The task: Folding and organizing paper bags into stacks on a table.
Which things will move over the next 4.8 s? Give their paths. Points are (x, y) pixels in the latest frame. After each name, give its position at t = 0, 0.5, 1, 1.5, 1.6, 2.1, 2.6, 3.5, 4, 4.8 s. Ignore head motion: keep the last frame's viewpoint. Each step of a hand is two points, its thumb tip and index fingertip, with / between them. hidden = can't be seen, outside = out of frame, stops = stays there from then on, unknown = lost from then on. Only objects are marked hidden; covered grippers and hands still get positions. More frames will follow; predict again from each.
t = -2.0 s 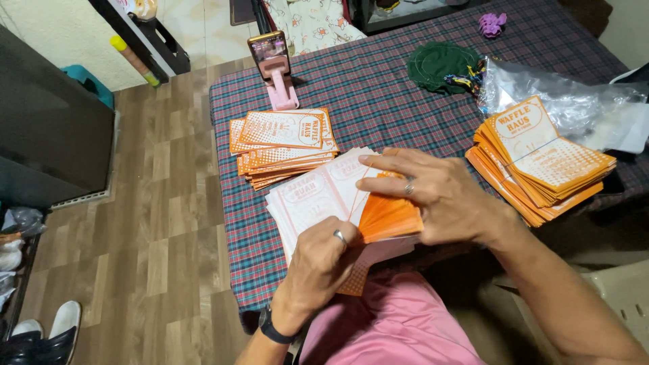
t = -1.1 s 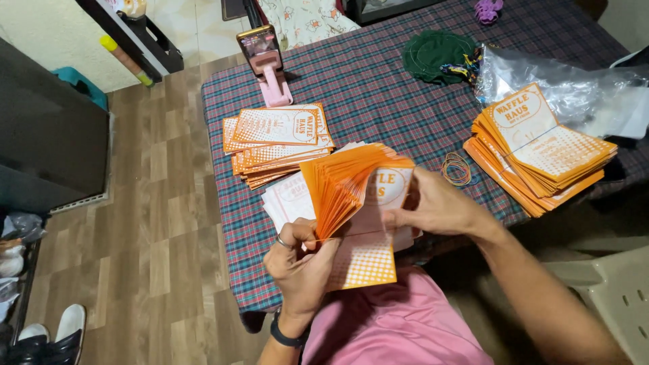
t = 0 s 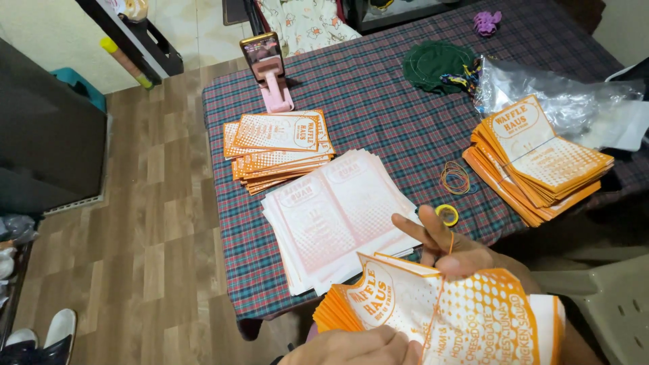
bundle of orange paper bags: (436, 312) (421, 303) (388, 244) (400, 220) (409, 218) (431, 193) (581, 121) (462, 50) (476, 21) (476, 21)
bundle of orange paper bags: (540, 148) (540, 148) (540, 148) (540, 148) (540, 148) (540, 148) (540, 148) (540, 148) (535, 148) (545, 124)
thin rubber band: (442, 284) (421, 292) (388, 258) (390, 242) (393, 243) (390, 226) (504, 169) (432, 93) stops
left hand: (374, 328)/(411, 344) (377, 342)/(398, 331) (365, 248)/(333, 253) (351, 237)/(346, 241) (349, 235)/(325, 223) (372, 213)/(368, 197) (482, 148)/(468, 142) (427, 58)/(385, 84) (518, 112)/(484, 116) (507, 85)/(487, 81)
right hand: (444, 272)/(425, 211) (471, 316)/(437, 257) (410, 253)/(411, 201) (410, 235)/(412, 186) (413, 233)/(414, 186) (413, 222)/(409, 193) (538, 197)/(536, 172) (605, 135)/(609, 122) (563, 146)/(573, 164) (583, 130)/(596, 122)

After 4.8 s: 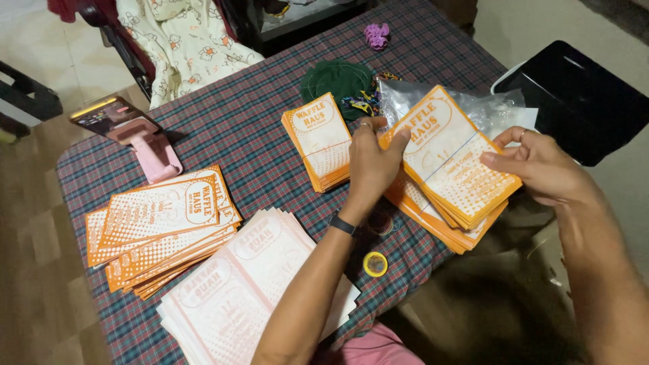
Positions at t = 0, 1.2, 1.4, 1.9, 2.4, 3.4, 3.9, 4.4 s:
bundle of orange paper bags: (451, 157) (333, 131) (331, 131) (335, 131) (335, 131) (335, 131) (329, 131) (327, 134)
bundle of orange paper bags: (441, 223) (441, 223) (441, 223) (447, 195) (446, 200) (435, 197) (445, 194) (445, 194)
left hand: (405, 131)/(386, 124) (362, 133)/(335, 103) (367, 149)/(335, 104) (419, 196)/(408, 206) (449, 219)/(423, 217) (355, 175)/(352, 179) (314, 147)/(304, 144) (292, 137)/(290, 135)
right hand: (487, 159)/(496, 148) (358, 136)/(366, 135) (378, 144)/(381, 126) (449, 196)/(457, 181) (453, 193)/(456, 196) (446, 197)/(454, 188) (330, 150)/(352, 129) (335, 159)/(353, 131)

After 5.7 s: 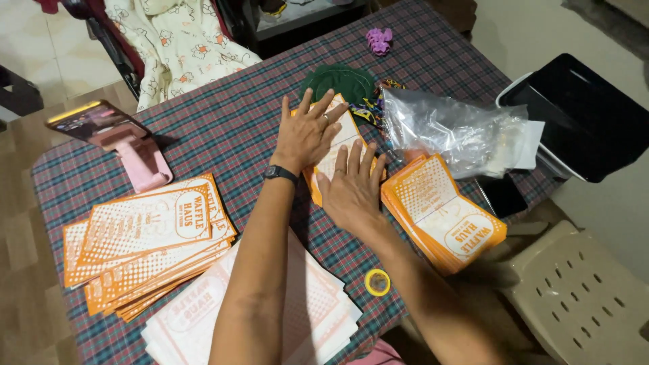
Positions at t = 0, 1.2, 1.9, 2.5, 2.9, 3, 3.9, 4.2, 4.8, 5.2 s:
stack of white unfolded printed sheets: (284, 304) (284, 304) (284, 304) (284, 304) (284, 304) (284, 304) (250, 329) (248, 329) (253, 333) (256, 362)
left hand: (339, 125)/(346, 107) (298, 153)/(281, 104) (393, 282)/(395, 265) (411, 281)/(411, 270) (350, 279)/(350, 269) (345, 286)/(346, 275) outside outside outside outside
right hand: (321, 172)/(345, 150) (363, 203)/(374, 172) (440, 215)/(440, 210) (436, 215)/(442, 212) (460, 207)/(459, 198) (459, 209)/(459, 201) (305, 324)/(317, 283) (302, 312)/(321, 275) (299, 319)/(321, 284) (307, 332)/(315, 304)

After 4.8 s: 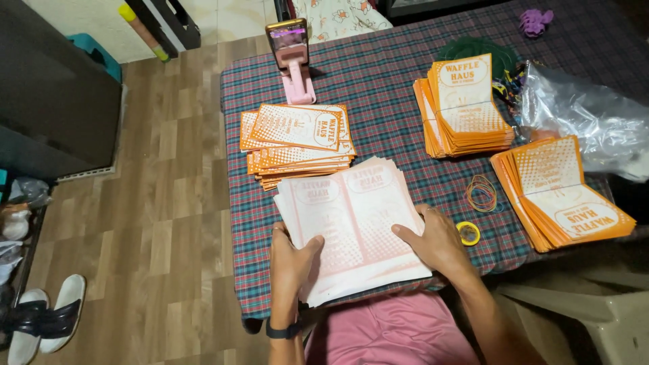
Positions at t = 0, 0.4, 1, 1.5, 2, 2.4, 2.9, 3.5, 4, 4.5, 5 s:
stack of white unfolded printed sheets: (351, 229) (348, 250) (354, 271) (353, 215) (352, 225) (350, 231) (347, 225) stops
left hand: (324, 239)/(295, 227) (317, 263)/(310, 252) (315, 287)/(305, 267) (302, 254)/(290, 234) (317, 265)/(292, 233) (308, 251)/(275, 220) (280, 273)/(269, 222) (285, 233)/(276, 219) (302, 245)/(272, 222) (314, 243)/(270, 215) (311, 254)/(269, 221)
right hand: (394, 229)/(416, 213) (394, 244)/(404, 230) (394, 263)/(407, 251) (404, 231)/(405, 222) (394, 244)/(400, 218) (383, 240)/(394, 204) (389, 242)/(400, 208) (421, 212)/(414, 200) (398, 219)/(409, 190) (378, 231)/(406, 195) (382, 242)/(403, 204)

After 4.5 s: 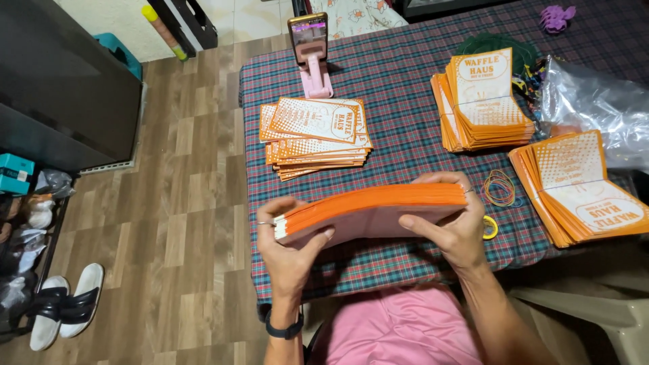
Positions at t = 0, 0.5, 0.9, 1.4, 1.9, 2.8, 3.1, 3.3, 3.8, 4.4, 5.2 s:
stack of white unfolded printed sheets: (369, 213) (369, 214) (367, 213) (366, 229) (373, 235) stops
stack of folded orange paper bags: (316, 135) (316, 135) (316, 135) (316, 135) (316, 135) (305, 139) (307, 139) (306, 119) (336, 102) (322, 95) (333, 112)
left hand: (334, 228)/(292, 199) (330, 240)/(290, 207) (342, 240)/(311, 214) (331, 233)/(318, 223) (337, 207)/(306, 190) (311, 132)/(318, 144) (313, 138)/(319, 147) (326, 127)/(307, 134) (354, 137)/(308, 93) (331, 133)/(296, 87) (346, 123)/(318, 106)
right hand: (398, 218)/(427, 182) (401, 230)/(423, 193) (401, 236)/(412, 203) (410, 224)/(414, 201) (390, 190)/(400, 141) (311, 134)/(325, 121) (311, 139)/(323, 131) (321, 130)/(320, 109) (344, 141)/(350, 93) (313, 137)/(328, 40) (502, 181)/(505, 178)

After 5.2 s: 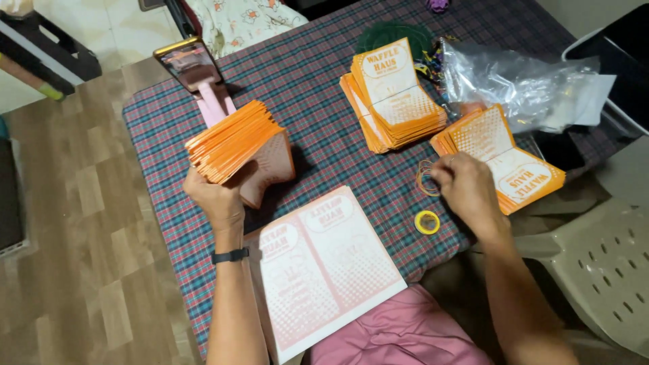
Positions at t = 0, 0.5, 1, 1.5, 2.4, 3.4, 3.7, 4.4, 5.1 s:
stack of folded orange paper bags: (241, 152) (273, 152) (276, 157) (269, 164) (275, 159) (275, 161) (265, 160) (267, 162) (260, 165)
thin rubber band: (428, 174) (429, 173) (391, 122) hidden hidden (265, 171) (263, 175) (272, 171) (263, 170)
left hand: (261, 159)/(222, 148) (281, 158)/(250, 149) (296, 170)/(256, 144) (289, 194)/(241, 137) (279, 177)/(278, 146) (260, 167)/(245, 162) (235, 166)/(210, 171) (238, 178)/(192, 161) (199, 167)/(202, 169)
right hand: (431, 173)/(433, 170) (439, 166)/(437, 165) (373, 145)/(396, 105) (287, 180)/(253, 129) (286, 179)/(239, 104) (294, 193)/(294, 131) (299, 181)/(299, 134) (306, 153)/(306, 124) (308, 166)/(307, 146)

